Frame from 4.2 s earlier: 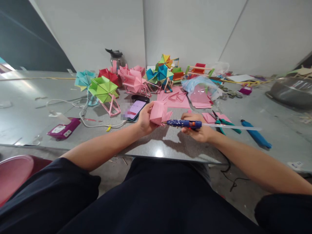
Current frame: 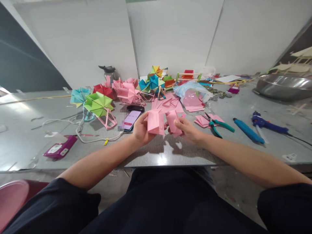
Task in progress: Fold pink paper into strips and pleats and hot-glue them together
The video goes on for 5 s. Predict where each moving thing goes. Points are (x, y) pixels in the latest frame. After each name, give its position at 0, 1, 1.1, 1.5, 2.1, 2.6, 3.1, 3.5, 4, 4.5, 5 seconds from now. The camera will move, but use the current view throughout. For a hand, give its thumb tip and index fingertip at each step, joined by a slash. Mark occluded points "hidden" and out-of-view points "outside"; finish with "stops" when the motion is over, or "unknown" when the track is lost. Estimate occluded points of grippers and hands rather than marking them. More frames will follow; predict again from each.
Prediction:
pleated pink paper piece: (163, 122) (163, 123) (163, 123) (161, 123) (161, 123) (161, 124) (162, 124) (163, 125) (160, 125) (157, 122) (166, 116)
left hand: (150, 110)/(159, 113) (153, 113)/(152, 114) unknown
right hand: (172, 122)/(168, 126) (170, 127)/(176, 123) (170, 127)/(176, 123) (165, 132)/(173, 126) (163, 136)/(170, 128) (161, 138)/(168, 129) (160, 138)/(168, 132) (165, 135)/(167, 134) (167, 132)/(167, 132) (161, 134)/(163, 131) (173, 124)/(173, 121)

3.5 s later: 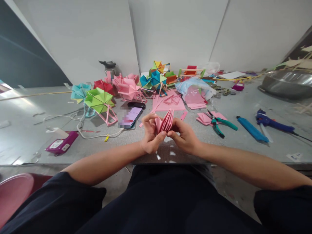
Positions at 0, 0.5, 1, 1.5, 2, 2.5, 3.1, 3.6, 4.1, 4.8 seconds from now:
pleated pink paper piece: (165, 122) (161, 121) (159, 119) (167, 113) (168, 112) (168, 114) (170, 110) (168, 114) stops
left hand: (166, 133)/(155, 120) (161, 122)/(157, 111) (153, 112)/(154, 108) (157, 114)/(150, 105) (151, 109)/(147, 109) (143, 100)/(143, 102) (153, 108)/(151, 109) (163, 118)/(157, 116) (166, 122)/(161, 122) (162, 118)/(159, 119)
right hand: (166, 132)/(169, 131) (168, 129)/(168, 129) (162, 131)/(164, 128) (174, 121)/(175, 118) (178, 115)/(177, 116) (177, 116)/(177, 117) (178, 114)/(179, 114) (176, 117)/(176, 116) (171, 121)/(177, 122) (172, 116)/(177, 118)

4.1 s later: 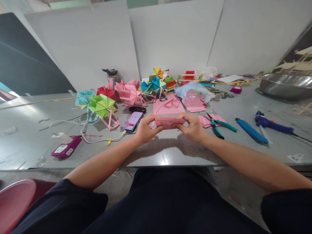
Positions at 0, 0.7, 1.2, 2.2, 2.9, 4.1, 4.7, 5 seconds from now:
pleated pink paper piece: (170, 121) (170, 119) (165, 125) (169, 126) stops
left hand: (166, 126)/(161, 125) (163, 121)/(159, 123) (164, 126)/(164, 126) (167, 129)/(168, 129) (168, 129)/(168, 130) (167, 128)/(167, 129) (170, 131)/(170, 131) (167, 129)/(168, 130)
right hand: (171, 124)/(176, 125) (172, 120)/(177, 121) (170, 129)/(170, 119) (175, 122)/(176, 126) (170, 132)/(167, 133) (170, 128)/(168, 122) (174, 126)/(173, 127) (184, 117)/(182, 122)

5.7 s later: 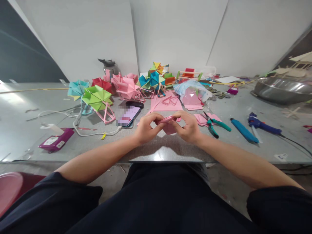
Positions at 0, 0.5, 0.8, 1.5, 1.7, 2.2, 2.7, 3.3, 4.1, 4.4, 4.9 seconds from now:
pleated pink paper piece: (169, 124) (170, 130) (169, 129) (163, 117) (165, 115) (177, 101) (171, 107) (166, 109) (148, 115) (138, 112) (143, 113)
left hand: (167, 123)/(165, 123) (167, 123)/(167, 125) (164, 119)/(165, 122) (155, 111)/(154, 114) (156, 112)/(156, 114) (158, 121)/(161, 112) (160, 121)/(159, 111) (161, 113)/(159, 115) (152, 105)/(147, 116) (147, 102)/(142, 113) (148, 101)/(144, 115)
right hand: (168, 122)/(169, 121) (173, 119)/(175, 125) (184, 108)/(184, 117) (165, 123)/(167, 119) (172, 120)/(173, 118) (182, 108)/(185, 106) (176, 113)/(179, 110) (180, 108)/(179, 114) (179, 107)/(183, 117) (175, 108)/(180, 116) (177, 122)/(166, 110)

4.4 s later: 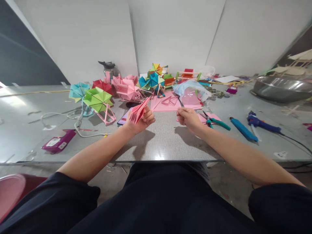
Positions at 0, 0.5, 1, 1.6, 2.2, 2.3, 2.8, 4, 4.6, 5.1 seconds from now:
pleated pink paper piece: (138, 112) (143, 113) (146, 115) (154, 111) (165, 111) (165, 110) (164, 113) (163, 116) (166, 121) (168, 125)
left hand: (147, 103)/(142, 114) (148, 102)/(143, 116) (151, 105)/(146, 116) (152, 106)/(152, 113) (161, 114)/(159, 117) (163, 116)/(161, 116) (161, 116)/(158, 117) (161, 115)/(159, 117) (168, 123)/(165, 122) (169, 128)/(166, 126)
right hand: (174, 108)/(179, 115) (177, 122)/(165, 111) (173, 116)/(169, 111) (177, 110)/(175, 104) (168, 117)/(172, 123) (167, 118)/(173, 124) (171, 119)/(175, 124) (170, 122)/(174, 130) (168, 126)/(177, 130) (167, 124)/(179, 128)

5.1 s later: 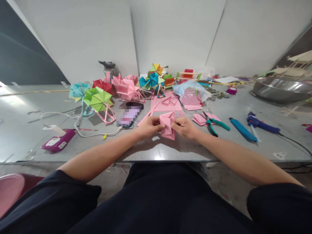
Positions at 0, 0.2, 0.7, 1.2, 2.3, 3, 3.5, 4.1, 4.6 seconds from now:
pleated pink paper piece: (168, 125) (167, 127) (167, 129) (168, 125) (168, 120) (169, 127) (166, 126) (167, 133) (166, 135)
left hand: (169, 128)/(165, 126) (169, 130)/(166, 126) (169, 128)/(165, 128) (162, 125)/(165, 125) (162, 119)/(157, 120) (165, 124)/(161, 126) (164, 118)/(159, 122) (166, 123)/(158, 129) (165, 123)/(158, 130)
right hand: (167, 124)/(179, 128) (168, 124)/(180, 128) (168, 121)/(182, 126) (169, 128)/(180, 131) (174, 124)/(182, 130) (175, 131)/(177, 130) (170, 128)/(181, 131) (164, 134)/(177, 137) (165, 135)/(175, 139)

